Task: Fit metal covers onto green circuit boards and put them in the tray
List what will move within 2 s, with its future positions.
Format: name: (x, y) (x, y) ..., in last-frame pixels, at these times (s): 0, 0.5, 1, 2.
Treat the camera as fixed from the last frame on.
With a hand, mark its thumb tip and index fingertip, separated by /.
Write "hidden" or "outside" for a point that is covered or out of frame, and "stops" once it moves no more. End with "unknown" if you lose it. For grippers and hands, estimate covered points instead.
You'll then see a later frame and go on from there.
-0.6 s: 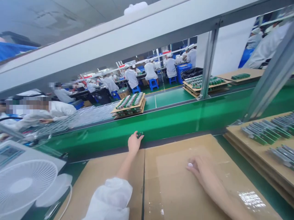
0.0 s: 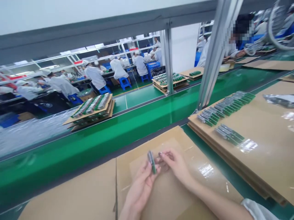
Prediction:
small silver metal piece: (160, 155) (157, 161) (158, 163) hidden
left hand: (153, 164)/(154, 157) (156, 168)/(154, 155) (156, 167)/(154, 155) (160, 168)/(154, 154)
right hand: (160, 154)/(161, 157) (158, 163)/(159, 166) (159, 165)/(159, 170) (160, 169)/(156, 166)

